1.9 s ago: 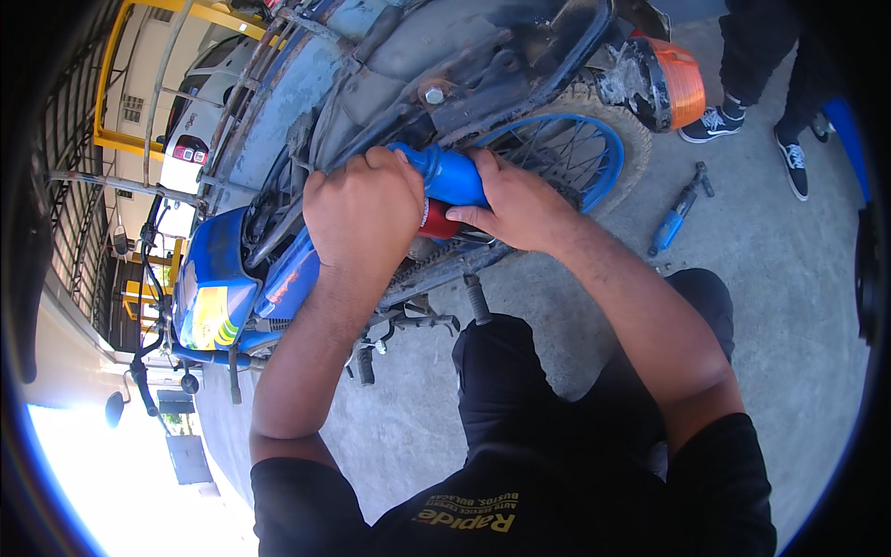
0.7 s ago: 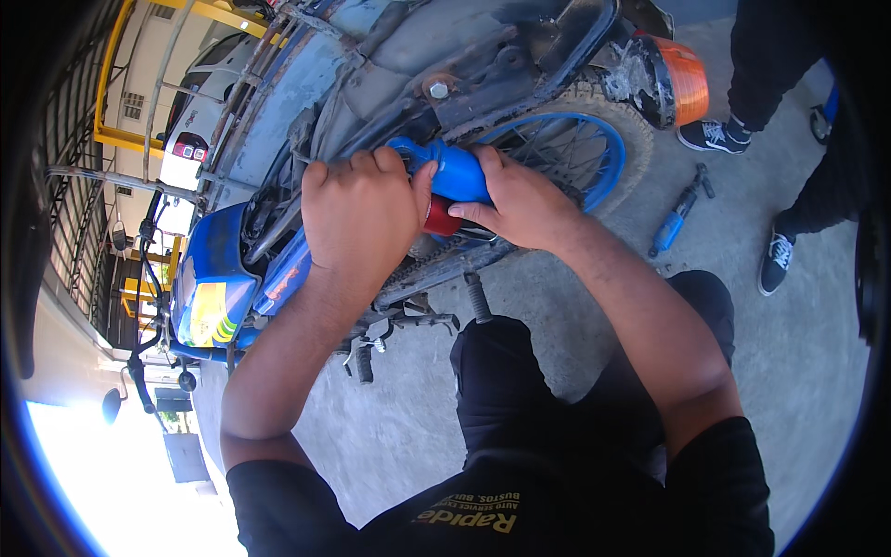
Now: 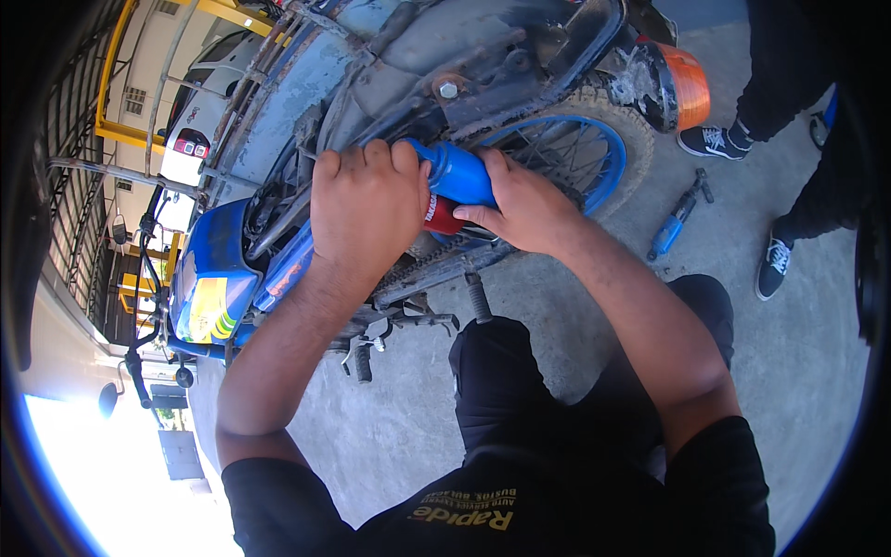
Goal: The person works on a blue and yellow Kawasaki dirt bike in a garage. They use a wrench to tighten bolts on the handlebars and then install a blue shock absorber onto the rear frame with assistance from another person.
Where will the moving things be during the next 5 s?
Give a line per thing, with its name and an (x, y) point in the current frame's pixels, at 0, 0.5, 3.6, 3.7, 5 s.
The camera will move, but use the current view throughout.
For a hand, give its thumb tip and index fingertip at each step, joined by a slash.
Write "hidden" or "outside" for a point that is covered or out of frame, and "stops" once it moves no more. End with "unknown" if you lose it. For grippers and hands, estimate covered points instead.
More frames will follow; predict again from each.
blue shock absorber with black lower end: (464, 175) (472, 226) (520, 223) (523, 221) (484, 202)
left hand: (424, 162)/(390, 173) (427, 230)/(407, 247) (317, 116)/(311, 130) (317, 118)/(315, 130) (313, 118)/(320, 133)
right hand: (460, 215)/(483, 156) (475, 256)/(486, 191) (501, 265)/(522, 182) (504, 263)/(528, 180) (465, 242)/(489, 171)

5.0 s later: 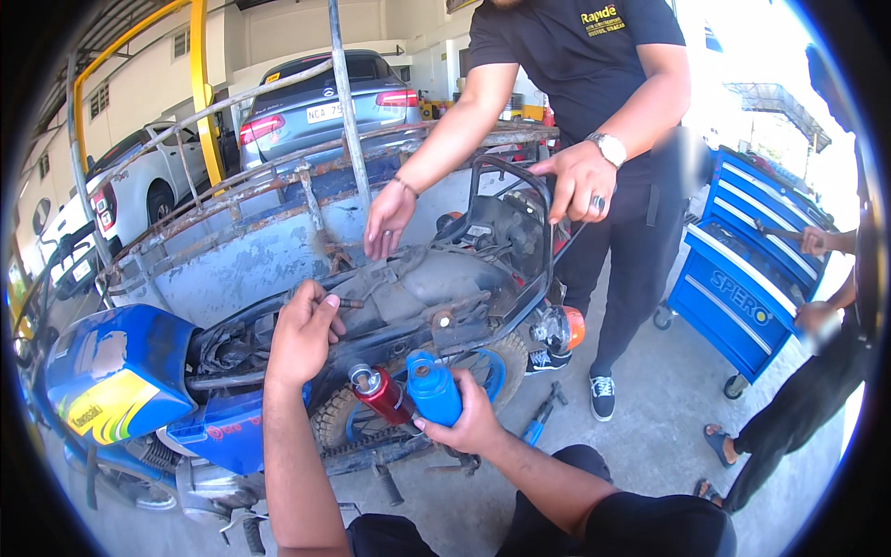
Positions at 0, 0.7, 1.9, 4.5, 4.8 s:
blue shock absorber with black lower end: (436, 394) (450, 394) (436, 413) (468, 488) (468, 479)
left hand: (331, 294)/(328, 308) (294, 273)/(305, 288) (303, 274)/(311, 291) (251, 438)/(251, 441) (408, 541)/(402, 540)
right hand: (418, 421)/(440, 374) (431, 418)/(451, 372) (422, 438)/(437, 389) (456, 503)/(443, 488) (458, 493)/(447, 476)

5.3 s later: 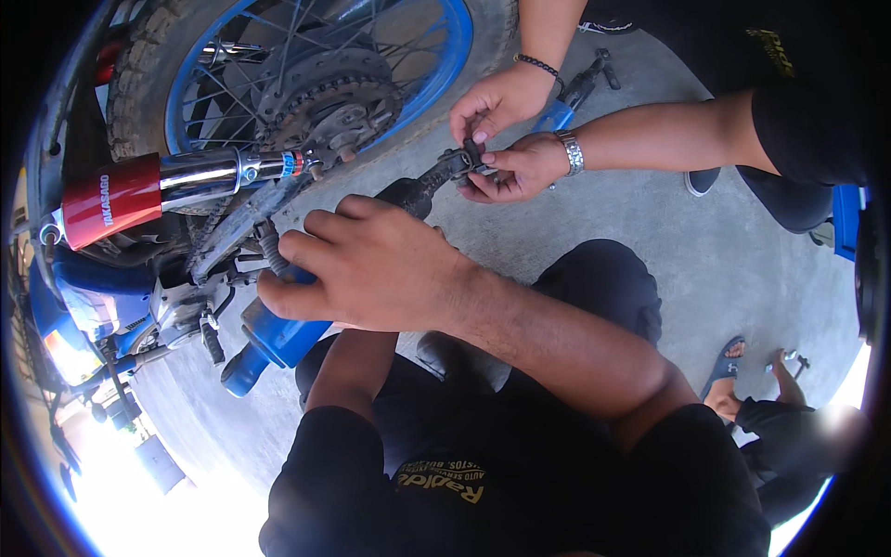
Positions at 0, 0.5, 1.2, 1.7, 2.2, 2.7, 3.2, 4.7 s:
blue shock absorber with black lower end: (341, 265) (315, 256) (311, 242) (288, 235) (293, 240) (308, 244) (322, 241) (315, 234)
left hand: (402, 312)/(384, 255) (368, 312)/(323, 228) (303, 286)/(262, 221) (295, 267)/(251, 209) (297, 283)/(250, 225) (323, 290)/(271, 230) (347, 290)/(291, 229) (323, 287)/(273, 225)
right hand: (316, 295)/(278, 280) (316, 280)/(271, 260) (345, 264)/(294, 235) (464, 275)/(467, 247) (431, 253)/(435, 228) (425, 257)/(422, 238) (378, 226)/(371, 177) (373, 235)/(372, 208)

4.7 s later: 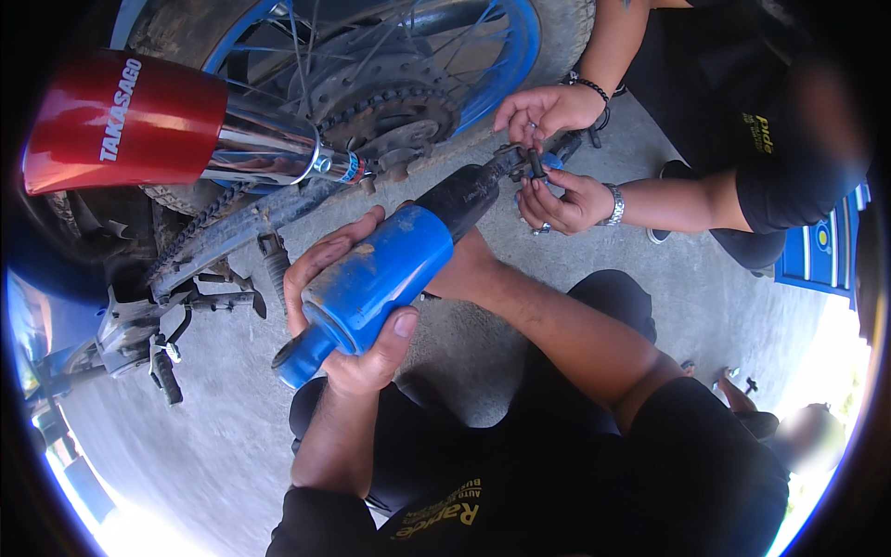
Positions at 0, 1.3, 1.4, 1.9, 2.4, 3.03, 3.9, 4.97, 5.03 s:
blue shock absorber with black lower end: (401, 255) (367, 258) (366, 257) (363, 252) (367, 255) (368, 252) (353, 268) (319, 273) (317, 272)
left hand: (412, 320)/(331, 236) (409, 294)/(329, 209) (408, 292)/(329, 207) (403, 283)/(323, 202) (410, 287)/(328, 203) (408, 281)/(327, 201) (371, 304)/(287, 231) (291, 307)/(250, 247) (285, 304)/(247, 247)
right hand: (392, 266)/(394, 237) (406, 268)/(407, 243) (407, 267)/(408, 243) (410, 259)/(411, 246) (417, 258)/(417, 245) (427, 261)/(428, 250) (521, 176)/(481, 192) (494, 164)/(481, 187) (488, 163)/(479, 186)

